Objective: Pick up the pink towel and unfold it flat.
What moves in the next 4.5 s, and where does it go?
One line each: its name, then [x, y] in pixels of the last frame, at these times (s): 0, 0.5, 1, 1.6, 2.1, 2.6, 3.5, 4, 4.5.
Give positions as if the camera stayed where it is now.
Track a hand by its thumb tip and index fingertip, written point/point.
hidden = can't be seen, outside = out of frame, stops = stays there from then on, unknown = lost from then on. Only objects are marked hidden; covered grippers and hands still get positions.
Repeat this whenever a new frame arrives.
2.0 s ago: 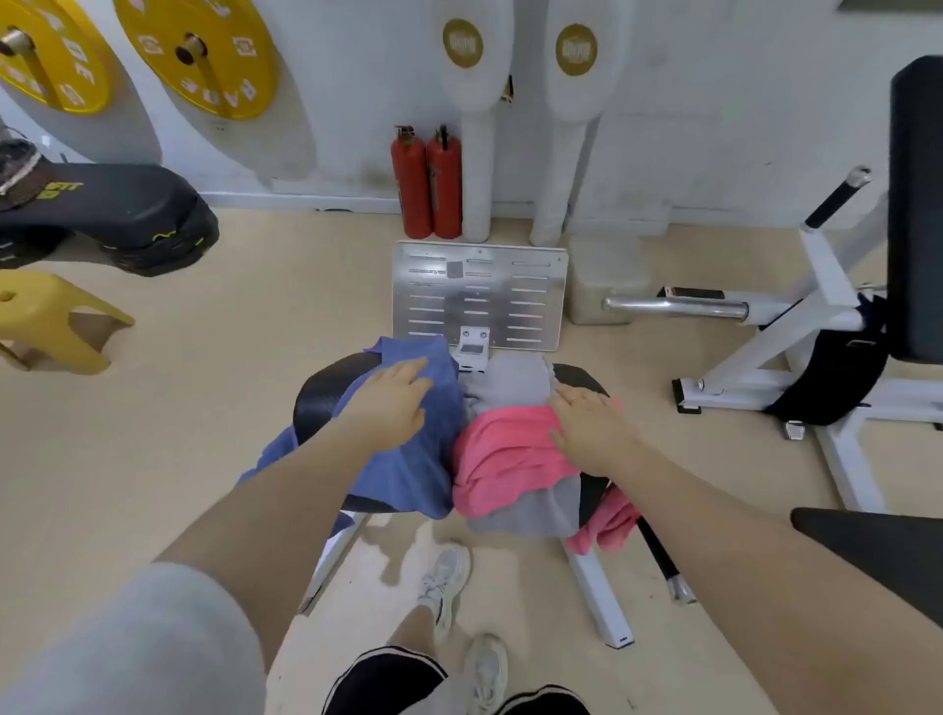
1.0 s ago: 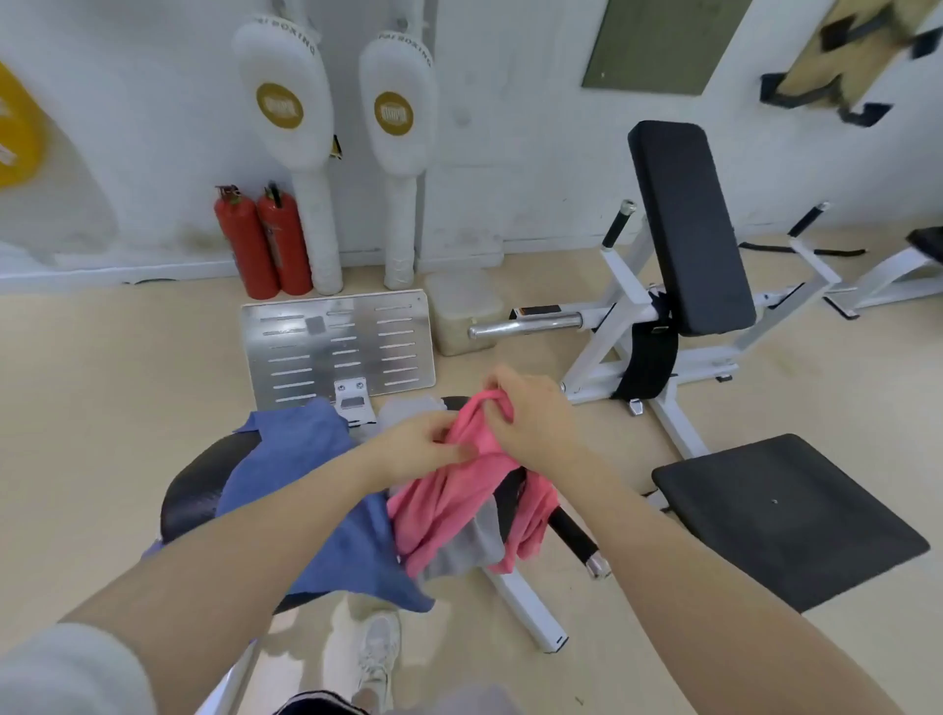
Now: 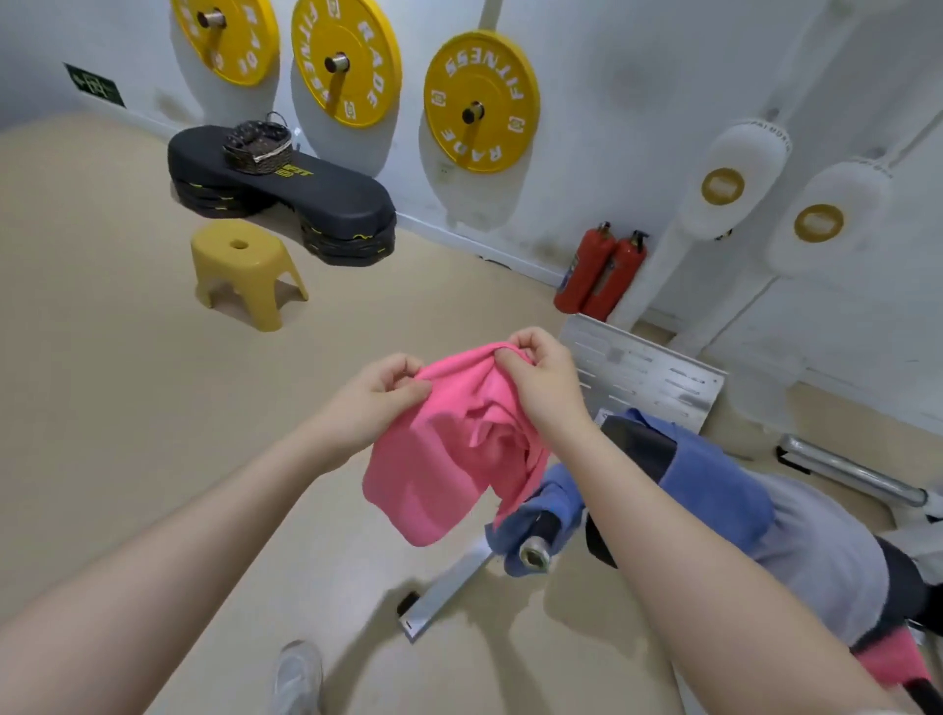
pink towel: [454, 442] [304, 245] [280, 98] [300, 48] [329, 41] [320, 79] [320, 170] [312, 178] [315, 196]
left hand: [430, 382]/[433, 390] [293, 216]/[276, 206] [270, 91]/[258, 86] [297, 44]/[283, 37] [305, 32]/[305, 27] [312, 58]/[312, 55] [280, 171]/[284, 173] [296, 179]/[294, 182] [324, 190]/[337, 186]
right hand: [498, 352]/[503, 357] [360, 208]/[360, 205] [329, 95]/[327, 91] [344, 44]/[344, 48] [359, 43]/[360, 51] [349, 94]/[347, 92] [333, 190]/[333, 188] [319, 181]/[326, 193] [357, 196]/[363, 198]

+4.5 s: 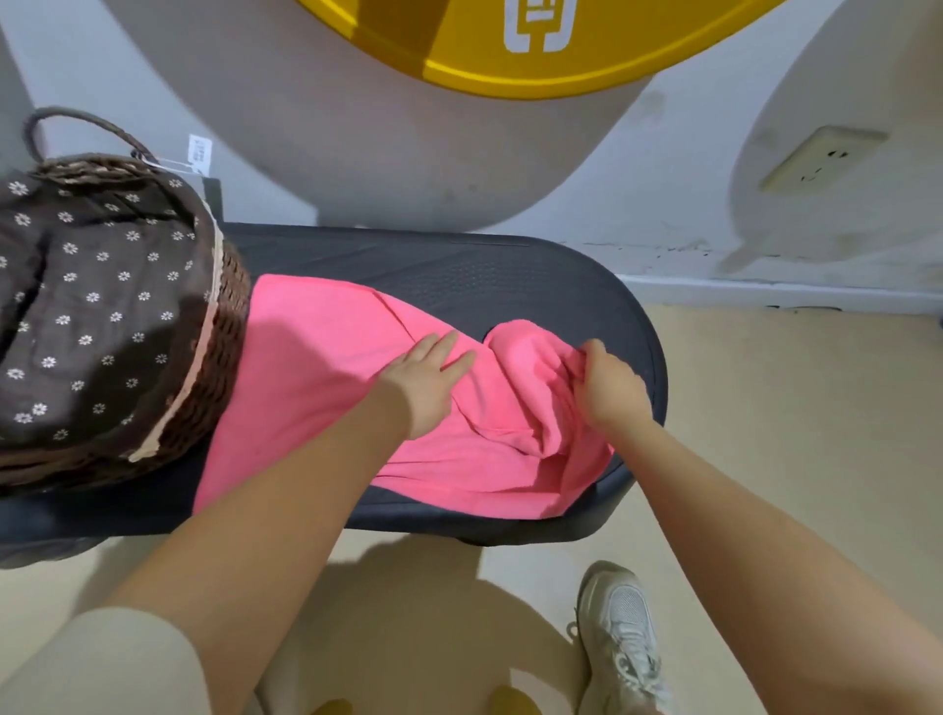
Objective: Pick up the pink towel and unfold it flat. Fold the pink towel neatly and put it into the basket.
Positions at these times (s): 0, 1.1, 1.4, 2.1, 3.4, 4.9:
pink towel: [427, 427] [461, 428] [466, 399] [430, 403] [414, 393] [426, 390]
left hand: [444, 387]/[473, 341] [425, 323]/[429, 328] [415, 267]/[406, 262] [251, 291]/[258, 303] [537, 325]/[522, 282] [171, 500]/[153, 500]
right hand: [577, 371]/[588, 361] [634, 317]/[635, 321] [657, 277]/[651, 266] [390, 337]/[397, 279] [616, 295]/[600, 267] [382, 478]/[360, 448]

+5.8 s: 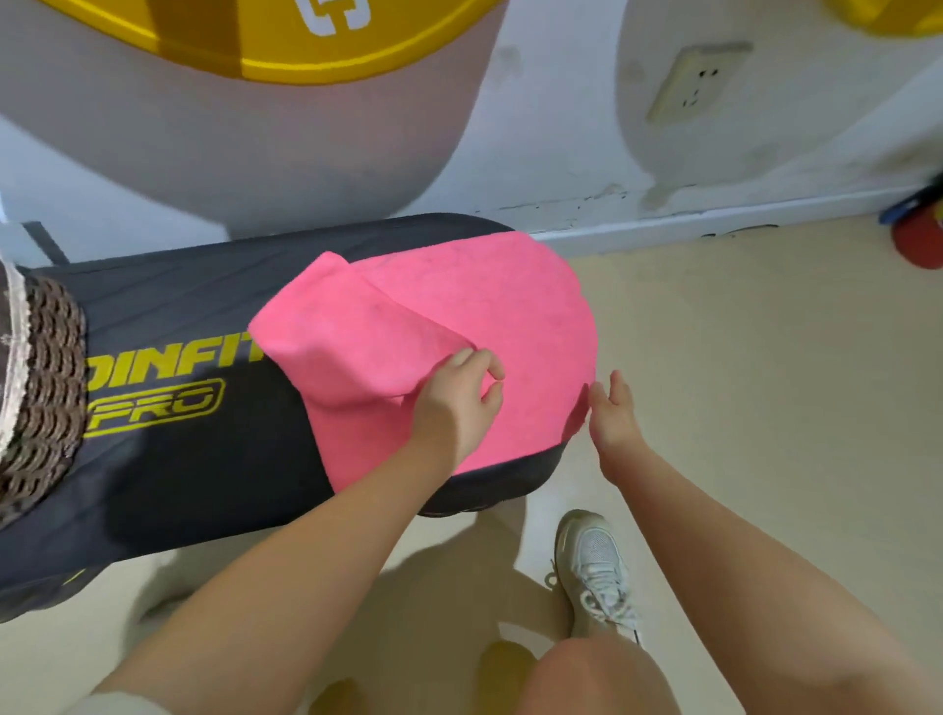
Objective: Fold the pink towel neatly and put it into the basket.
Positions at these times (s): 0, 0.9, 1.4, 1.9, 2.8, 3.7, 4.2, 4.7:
pink towel: [435, 346] [422, 340] [324, 378] [333, 382] [285, 389] [37, 457] [277, 475] [316, 390]
left hand: [490, 379]/[496, 375] [476, 344]/[480, 343] [348, 351]/[348, 355] [349, 354]/[369, 350] [302, 275]/[314, 262] outside [12, 332]/[13, 317] [67, 288]/[50, 242]
right hand: [596, 382]/[613, 370] [530, 349]/[522, 338] [367, 356]/[359, 348] [366, 363]/[352, 355] [340, 355]/[359, 308] [348, 373]/[324, 397] [542, 294]/[518, 252] [585, 181]/[579, 173]

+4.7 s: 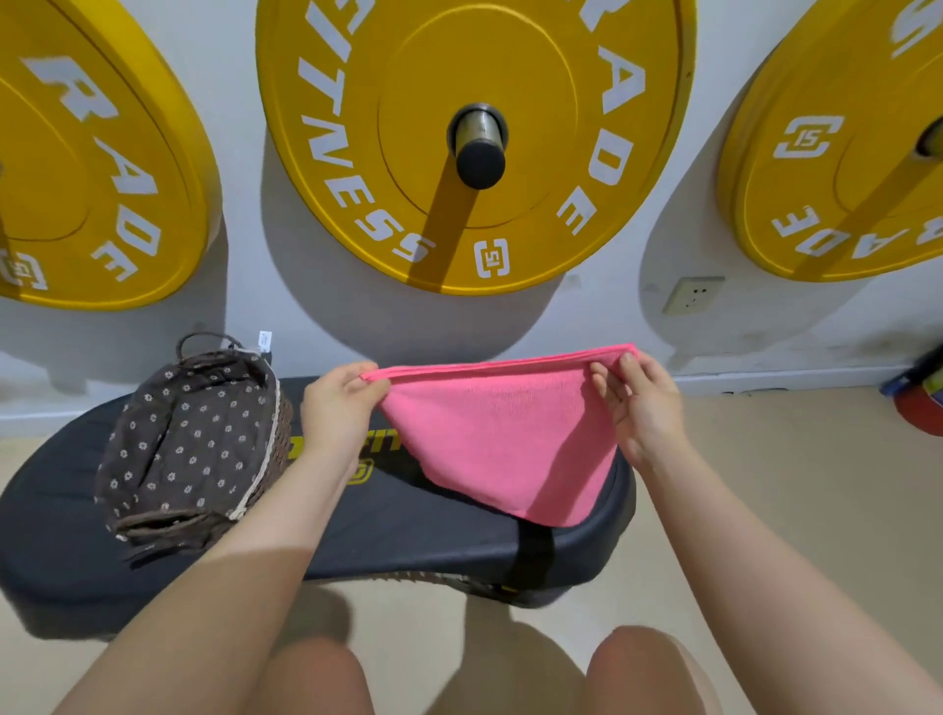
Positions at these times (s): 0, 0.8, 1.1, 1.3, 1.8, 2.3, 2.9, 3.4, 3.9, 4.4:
pink towel: [508, 432] [475, 446] [472, 475] [470, 469] [467, 465] [465, 464] [465, 464] [466, 463] [423, 457] [420, 468]
left hand: [382, 386]/[377, 366] [373, 449]/[376, 451] [384, 476]/[383, 481] [387, 454]/[387, 461] [392, 438]/[391, 446] [404, 436]/[403, 411] [456, 495]/[423, 436] [496, 508]/[480, 436] [411, 433]/[426, 431] [392, 456]/[381, 444]
right hand: [621, 356]/[618, 353] [586, 462]/[575, 460] [584, 481]/[569, 484] [578, 453]/[563, 458] [544, 425]/[541, 425] [505, 418]/[508, 400] [531, 460]/[551, 433] [523, 457]/[533, 457] [414, 471]/[430, 433] [447, 475]/[442, 445]

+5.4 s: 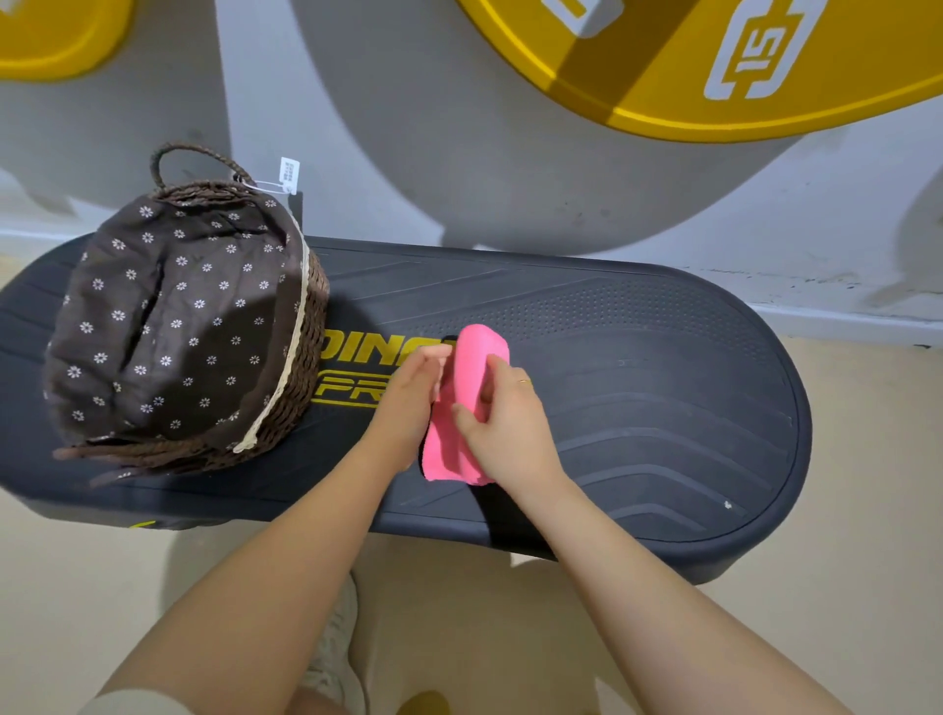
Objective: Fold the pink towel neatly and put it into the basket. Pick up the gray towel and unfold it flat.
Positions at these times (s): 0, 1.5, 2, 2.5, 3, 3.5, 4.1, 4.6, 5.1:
pink towel: [469, 401] [159, 287] [216, 266] [214, 262] [158, 261] [209, 266] stops
left hand: [441, 357]/[464, 349] [127, 277]/[144, 264] [201, 259]/[202, 277] [207, 323]/[232, 263] [217, 291]/[232, 234] [560, 224]/[593, 199] unknown
right hand: [458, 400]/[480, 369] [174, 304]/[205, 270] [257, 265]/[263, 243] [260, 308]/[225, 254] [293, 285]/[294, 285] [704, 220]/[667, 226] unknown

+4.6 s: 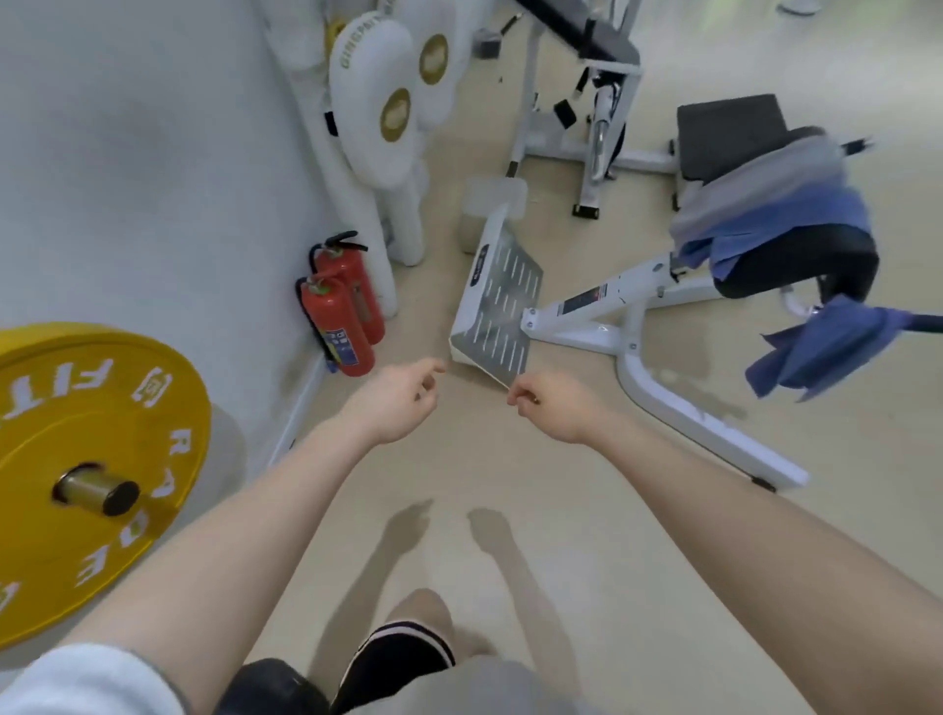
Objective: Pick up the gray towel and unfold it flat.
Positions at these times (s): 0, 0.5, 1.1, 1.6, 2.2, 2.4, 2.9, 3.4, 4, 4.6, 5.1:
gray towel: [754, 184] [754, 184] [754, 184] [754, 184] [770, 199] [789, 168] [759, 183] [615, 391] outside outside outside
left hand: [436, 388]/[445, 366] [596, 260]/[607, 262] [793, 199]/[800, 198] [802, 161]/[803, 149] [793, 152]/[792, 148] [817, 120]/[816, 107] [774, 147]/[783, 142] [611, 380]/[623, 388] outside outside outside
right hand: [523, 393]/[509, 397] [656, 270]/[639, 275] [870, 199]/[862, 197] [838, 166]/[833, 161] [836, 131]/[829, 137] [848, 103]/[847, 103] [805, 108]/[823, 109] [634, 319]/[645, 326] outside outside outside

